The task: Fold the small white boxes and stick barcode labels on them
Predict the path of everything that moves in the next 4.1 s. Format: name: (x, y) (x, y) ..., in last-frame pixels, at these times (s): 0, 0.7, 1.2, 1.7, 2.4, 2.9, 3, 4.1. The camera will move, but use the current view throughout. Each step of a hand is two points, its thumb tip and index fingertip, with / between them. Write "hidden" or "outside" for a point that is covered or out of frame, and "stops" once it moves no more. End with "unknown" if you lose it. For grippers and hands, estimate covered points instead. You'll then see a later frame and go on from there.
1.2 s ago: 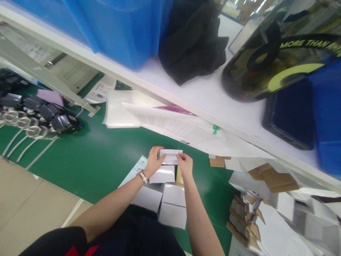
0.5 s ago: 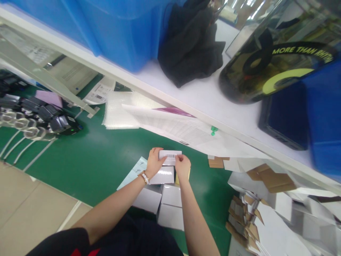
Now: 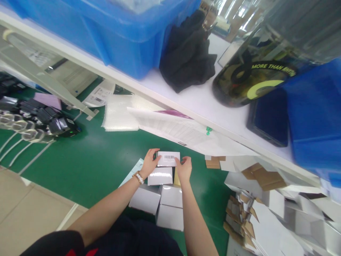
barcode label strip with blue backing: (132, 174) (133, 176) (134, 211) (149, 222) (160, 197) (144, 212) (144, 218) (151, 207)
left hand: (157, 156)/(158, 150) (134, 166)/(133, 170) (140, 199)/(142, 201) (151, 206)/(147, 199) (153, 204)/(150, 198) (148, 215)/(154, 198) (153, 206)/(155, 186) (153, 201)/(150, 204)
right hand: (178, 158)/(183, 158) (174, 183)/(174, 180) (153, 205)/(162, 190) (155, 210)/(153, 207) (176, 196)/(177, 192) (151, 218)/(156, 198) (147, 213)/(149, 214) (157, 205)/(161, 201)

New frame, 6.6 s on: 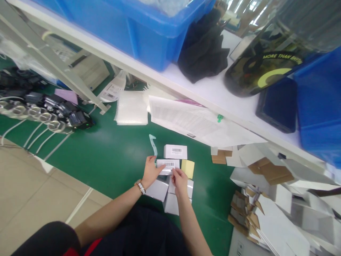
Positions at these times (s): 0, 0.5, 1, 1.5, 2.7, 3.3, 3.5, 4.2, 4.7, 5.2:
barcode label strip with blue backing: (153, 146) (158, 145) (157, 145) (151, 153) (167, 225) (152, 211) (151, 211) (157, 184) (153, 202) (153, 195)
left hand: (163, 164)/(158, 157) (165, 164)/(159, 157) (164, 164)/(159, 157) (150, 160)/(150, 158) (165, 211)/(162, 212) (155, 196)/(148, 201) (153, 196)/(147, 198) (153, 194)/(150, 189) (148, 205)/(148, 208) (145, 201)/(144, 199)
right hand: (172, 168)/(173, 171) (173, 167)/(172, 171) (175, 168)/(174, 172) (178, 167)/(179, 164) (171, 214)/(175, 200) (161, 199)/(160, 200) (159, 198)/(157, 198) (162, 196)/(167, 186) (154, 208)/(156, 200) (154, 208)/(152, 210)

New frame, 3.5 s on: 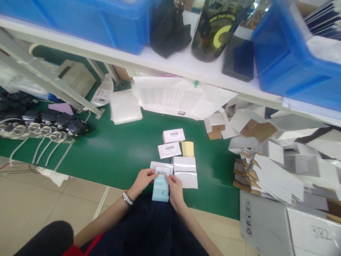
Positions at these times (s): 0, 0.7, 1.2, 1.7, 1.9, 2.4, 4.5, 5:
barcode label strip with blue backing: (161, 187) (161, 161) (160, 174) (158, 168) (157, 183) (158, 186) (162, 192) (173, 188)
white barcode label: hidden hidden hidden hidden hidden (158, 188) (162, 186) (172, 179)
white barcode label: hidden hidden hidden hidden hidden (158, 196) (161, 196) (172, 189)
left hand: (160, 174)/(155, 178) (159, 169)/(156, 167) (155, 175)/(156, 179) (151, 172)/(151, 173) (156, 175)/(154, 174) (159, 177)/(158, 179) (156, 174)/(161, 168) (159, 168)/(155, 174)
right hand: (165, 175)/(165, 177) (167, 170)/(169, 161) (161, 179)/(162, 173) (161, 177)/(160, 179) (162, 175)/(161, 180) (160, 178)/(158, 179) (161, 194)/(161, 193) unknown

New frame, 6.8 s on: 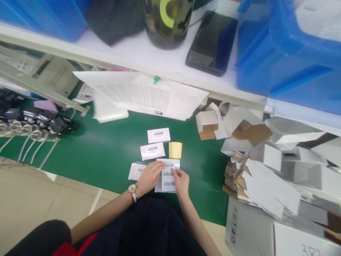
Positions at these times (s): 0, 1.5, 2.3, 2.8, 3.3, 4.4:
barcode label strip with blue backing: (168, 178) (168, 179) (170, 200) (168, 196) (169, 196) (167, 195)
white barcode label: (168, 175) (168, 174) (169, 188) (168, 185) stops
left hand: (158, 172)/(166, 167) (159, 174)/(169, 167) (167, 193)/(164, 196) (163, 188)/(159, 192) (165, 201)/(175, 191) (157, 192)/(169, 184)
right hand: (172, 169)/(171, 175) (171, 169)/(170, 174) (172, 192)/(171, 191) (172, 187)/(172, 187) (174, 185)/(171, 186) (170, 192)/(169, 188)

